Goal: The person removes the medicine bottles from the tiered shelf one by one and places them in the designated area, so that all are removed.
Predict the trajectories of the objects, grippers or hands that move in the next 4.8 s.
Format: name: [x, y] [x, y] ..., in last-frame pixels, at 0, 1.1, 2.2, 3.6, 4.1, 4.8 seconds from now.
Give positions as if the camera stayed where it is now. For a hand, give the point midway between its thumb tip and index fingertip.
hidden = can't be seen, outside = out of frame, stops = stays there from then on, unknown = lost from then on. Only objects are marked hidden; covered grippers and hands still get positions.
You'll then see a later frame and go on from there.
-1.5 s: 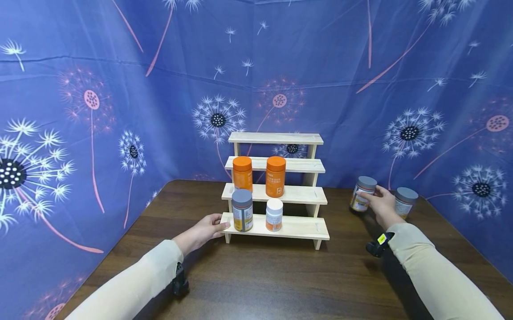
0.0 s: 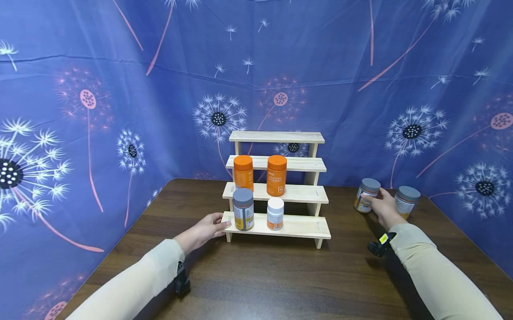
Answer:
right hand: [375, 192] [381, 190] [385, 182] [365, 177] [358, 176] [343, 175]

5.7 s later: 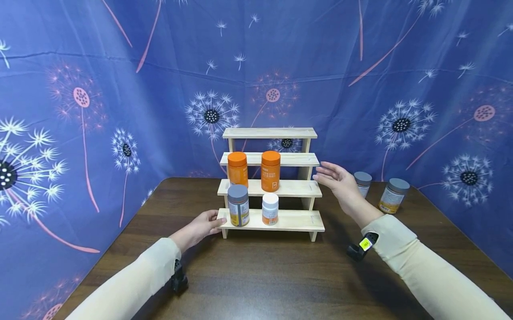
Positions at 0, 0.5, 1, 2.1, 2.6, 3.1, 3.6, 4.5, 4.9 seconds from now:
orange medicine bottle: [270, 172] [270, 172] [270, 172] [270, 172] [270, 171] [270, 172] [270, 172] [279, 173] [288, 171]
right hand: [325, 168] [316, 167] [307, 167] [288, 166] [279, 167] [274, 169] [274, 169] [284, 170] [294, 168]

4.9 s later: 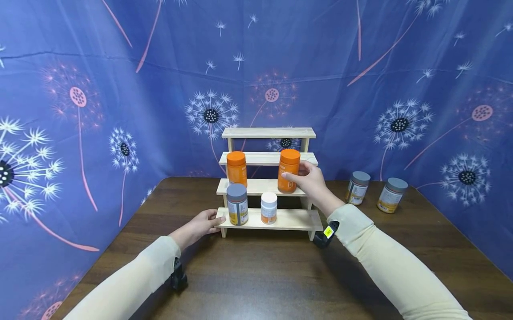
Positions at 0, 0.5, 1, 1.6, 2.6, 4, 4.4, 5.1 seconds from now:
orange medicine bottle: [288, 171] [299, 171] [311, 169] [325, 165] [331, 176] [335, 192] stops
right hand: [293, 168] [305, 168] [316, 166] [331, 162] [338, 173] [343, 191] [343, 193] [346, 184]

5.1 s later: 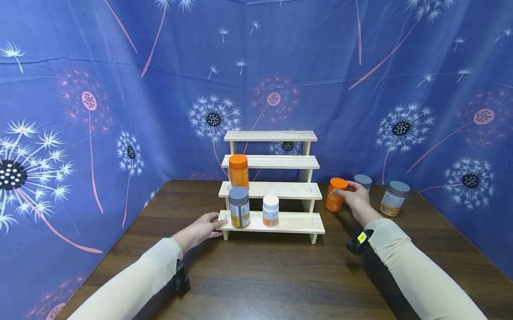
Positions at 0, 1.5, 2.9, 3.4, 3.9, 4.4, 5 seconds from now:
right hand: [347, 187] [338, 165] [292, 156] [277, 158] [264, 157] [254, 157] [242, 165]

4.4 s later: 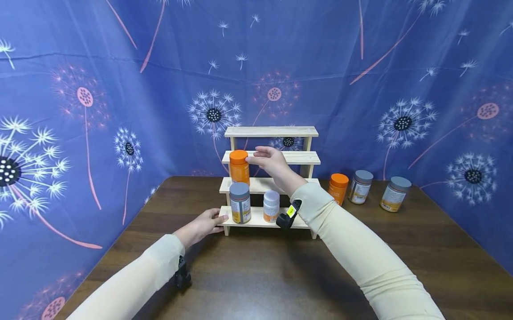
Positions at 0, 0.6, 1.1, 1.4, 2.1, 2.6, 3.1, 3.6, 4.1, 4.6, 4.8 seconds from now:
orange medicine bottle: [239, 169] [239, 169] [239, 169] [239, 169] [239, 169] [245, 170] [250, 170] [255, 168] [263, 164] [271, 163] [275, 163]
right hand: [255, 153] [243, 161] [241, 166] [241, 166] [241, 166] [245, 167] [249, 165] [255, 161] [264, 157] [273, 156] [278, 156]

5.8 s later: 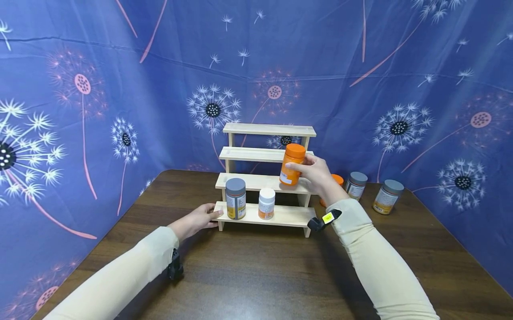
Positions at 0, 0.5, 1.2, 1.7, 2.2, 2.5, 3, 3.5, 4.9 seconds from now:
orange medicine bottle: [292, 165] [302, 169] [314, 174] [322, 176] [337, 180] [345, 184] [356, 194] [367, 201] [379, 206]
right hand: [295, 159] [307, 162] [318, 168] [326, 169] [343, 173] [350, 178] [362, 189] [375, 196] [392, 205]

